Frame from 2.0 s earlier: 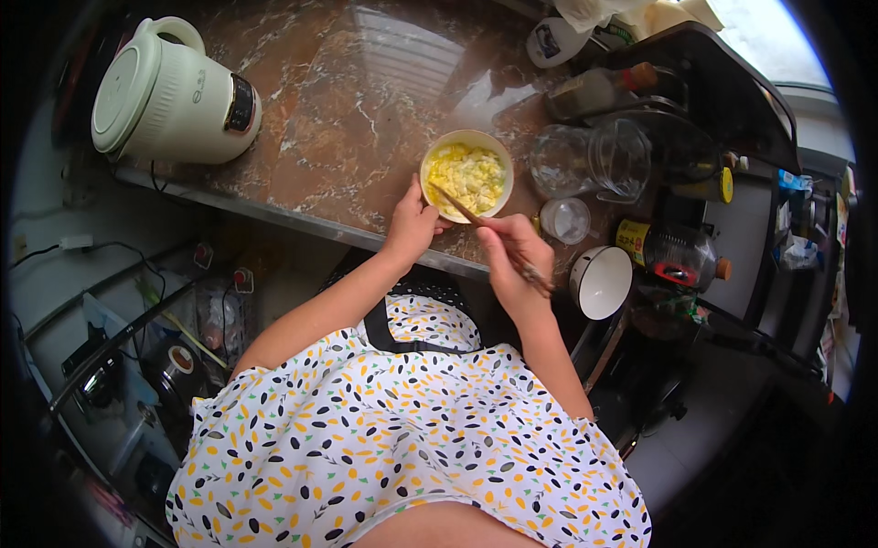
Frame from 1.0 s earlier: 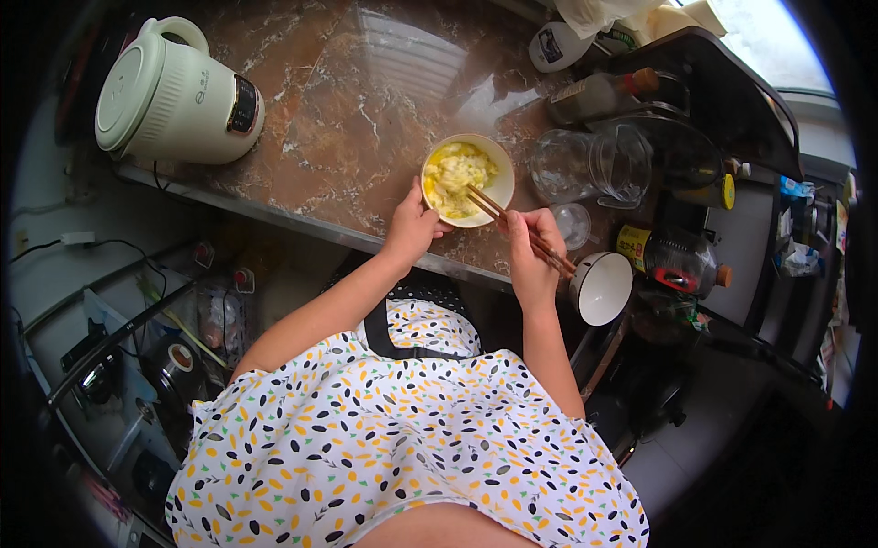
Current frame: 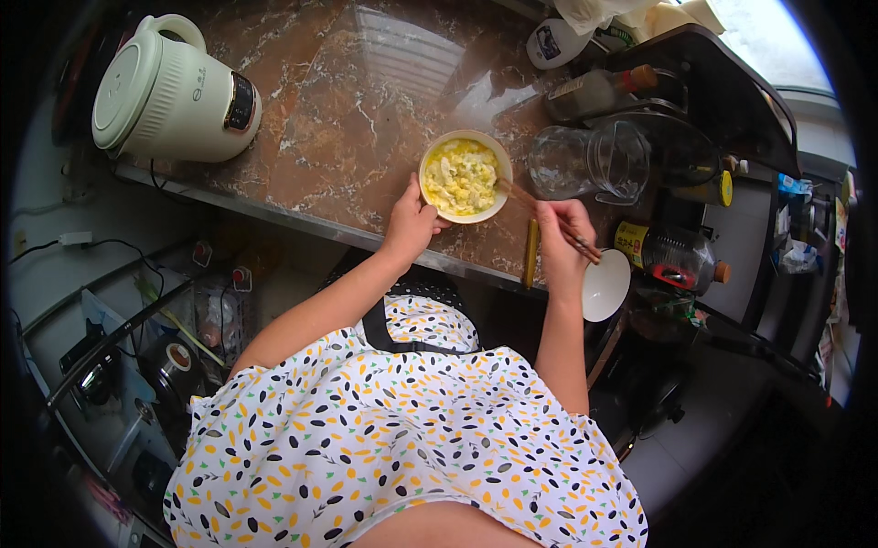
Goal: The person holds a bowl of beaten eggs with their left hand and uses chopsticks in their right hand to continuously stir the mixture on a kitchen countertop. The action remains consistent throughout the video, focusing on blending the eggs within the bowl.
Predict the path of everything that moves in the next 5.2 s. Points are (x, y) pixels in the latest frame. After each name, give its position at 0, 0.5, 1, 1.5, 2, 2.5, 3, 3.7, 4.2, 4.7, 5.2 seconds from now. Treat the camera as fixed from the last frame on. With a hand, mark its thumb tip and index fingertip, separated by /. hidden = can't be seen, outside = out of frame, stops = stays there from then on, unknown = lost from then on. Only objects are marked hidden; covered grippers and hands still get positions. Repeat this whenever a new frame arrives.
pair of brown wooden chopsticks: (547, 219) (519, 223) (520, 221) (517, 229) (521, 228) (522, 226) (522, 226) (520, 220) (518, 212) (525, 215) (536, 215)
right hand: (542, 204)/(544, 213) (509, 206)/(509, 213) (521, 207)/(520, 214) (515, 213)/(513, 219) (518, 214)/(515, 221) (519, 213)/(516, 219) (521, 210)/(516, 222) (523, 206)/(518, 215) (526, 198)/(518, 210) (521, 203)/(522, 212) (534, 202)/(533, 211)

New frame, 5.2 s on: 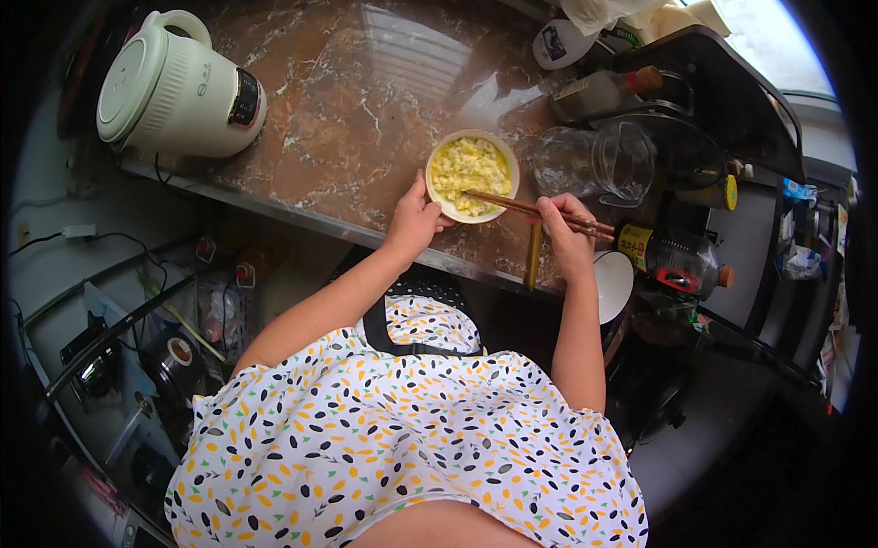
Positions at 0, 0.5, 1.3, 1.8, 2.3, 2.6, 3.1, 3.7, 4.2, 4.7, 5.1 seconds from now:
pair of brown wooden chopsticks: (539, 215) (532, 204) (523, 227) (516, 205) (506, 224) (518, 210) (501, 222) (519, 235) (518, 219) (511, 239) (506, 219)
right hand: (537, 202)/(536, 211) (540, 191)/(532, 203) (526, 214)/(520, 221) (519, 196)/(514, 205) (501, 214)/(504, 221) (508, 204)/(514, 204) (494, 226)/(500, 219) (513, 229)/(518, 231) (511, 205)/(511, 213) (507, 235)/(509, 232) (502, 211)/(501, 211)

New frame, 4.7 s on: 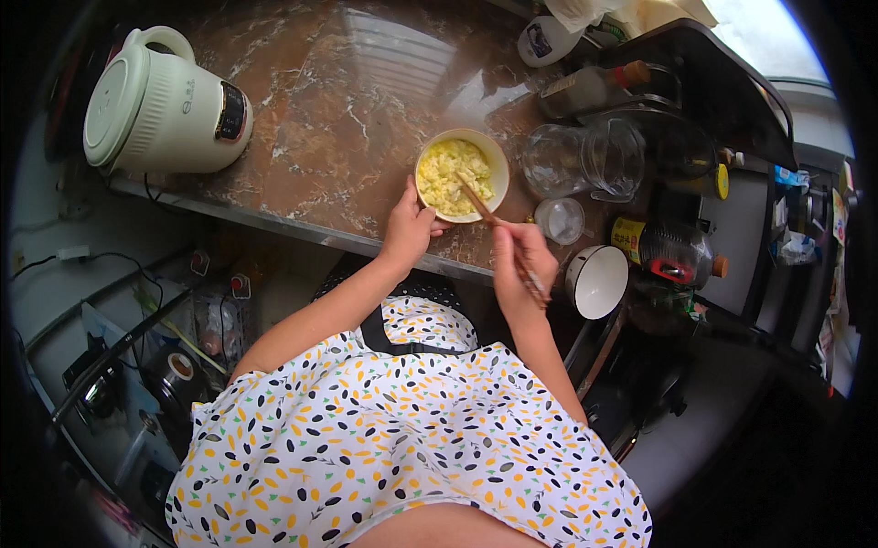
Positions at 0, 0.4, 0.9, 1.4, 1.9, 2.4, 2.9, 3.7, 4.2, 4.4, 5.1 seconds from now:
pair of brown wooden chopsticks: (502, 237) (496, 217) (529, 233) (463, 239) (513, 197) (522, 225) (532, 213) (526, 203) (515, 192) (504, 203) (474, 240)
right hand: (497, 234)/(499, 231) (492, 210)/(491, 210) (530, 224)/(529, 228) (455, 230)/(460, 222) (509, 187)/(507, 189) (515, 216)/(514, 216) (525, 202)/(522, 200) (515, 190)/(513, 188) (506, 180)/(504, 178) (498, 193)/(498, 192) (463, 228)/(466, 219)

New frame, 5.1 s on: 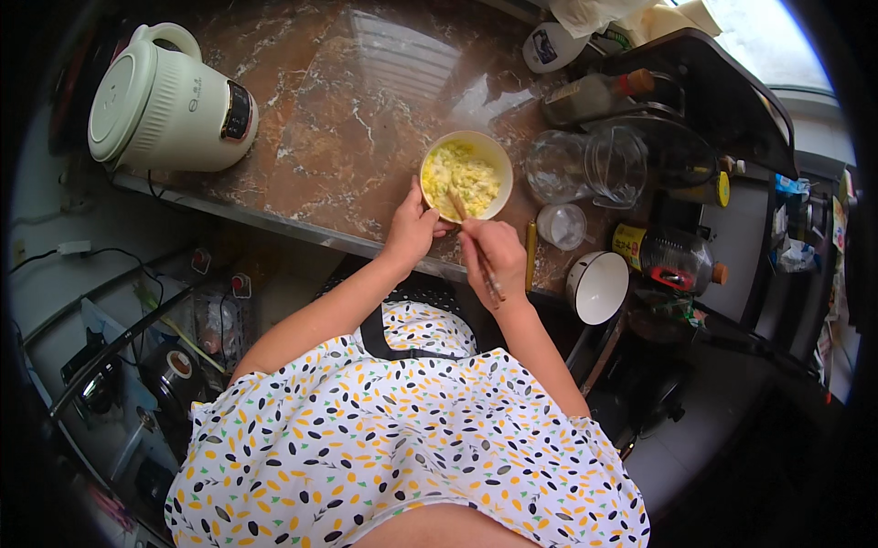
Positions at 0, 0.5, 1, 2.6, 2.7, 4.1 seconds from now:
pair of brown wooden chopsticks: (477, 247) (529, 224) (478, 242) (509, 224) (499, 222) (535, 225)
right hand: (467, 235)/(469, 226) (526, 210)/(525, 210) (473, 236)/(475, 227) (499, 211)/(498, 215) (490, 213)/(489, 217) (525, 210)/(525, 216)

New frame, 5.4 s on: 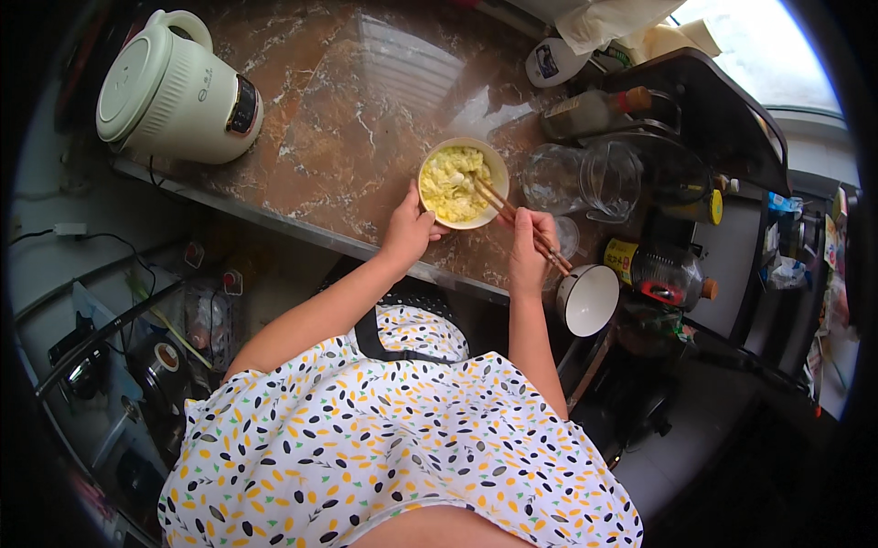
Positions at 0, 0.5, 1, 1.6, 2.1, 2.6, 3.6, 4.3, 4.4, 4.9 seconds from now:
pair of brown wooden chopsticks: (521, 225) (522, 230) (528, 216) (530, 225) (534, 227) (539, 219) (524, 215) (508, 215) (519, 215) (520, 216)
right hand: (515, 212)/(509, 217) (525, 212)/(517, 220) (536, 201)/(527, 214) (536, 210)/(527, 224) (534, 211)/(529, 228) (535, 199)/(529, 216) (523, 197)/(519, 210) (507, 199)/(504, 212) (520, 198)/(515, 211) (520, 202)/(517, 214)

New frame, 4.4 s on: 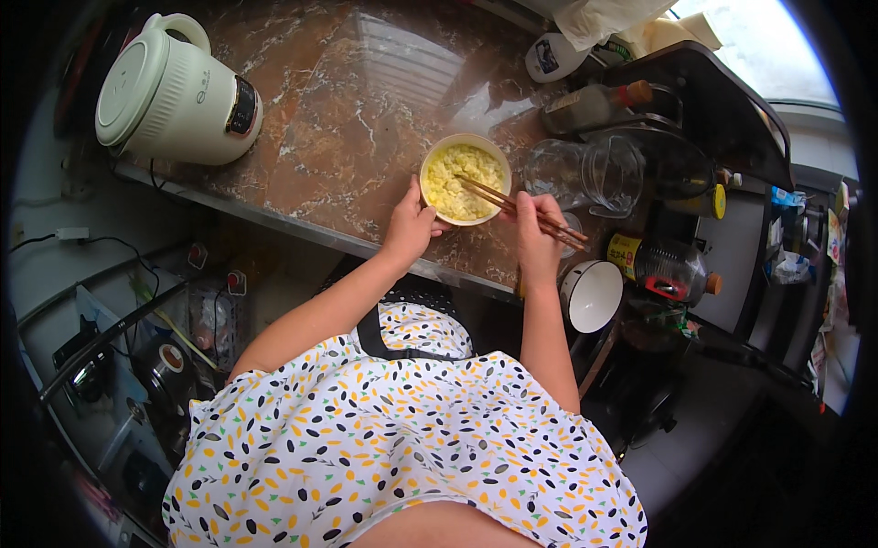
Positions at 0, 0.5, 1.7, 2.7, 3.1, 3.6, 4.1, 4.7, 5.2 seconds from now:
cream bowl of egg mixture: (465, 179) (465, 179) (465, 180) (460, 183) (454, 184) (453, 182) (457, 180) (448, 182) (447, 180)
pair of brown wooden chopsticks: (521, 211) (521, 212) (513, 211) (511, 214) (493, 218) (498, 210) (502, 205) (509, 210) (502, 224)
left hand: (433, 207)/(415, 177) (433, 207)/(416, 175) (430, 208)/(420, 173) (418, 189)/(418, 159) (410, 175)/(413, 150) (414, 190)/(409, 167) (427, 206)/(424, 179) (407, 197)/(408, 165) (407, 197)/(407, 166)
right hand: (522, 194)/(517, 207) (522, 198)/(519, 210) (512, 196)/(510, 205) (499, 203)/(502, 207) (494, 205)/(494, 211) (488, 202)/(491, 206) (491, 197)/(495, 200) (501, 199)/(502, 203) (495, 212)/(498, 215)

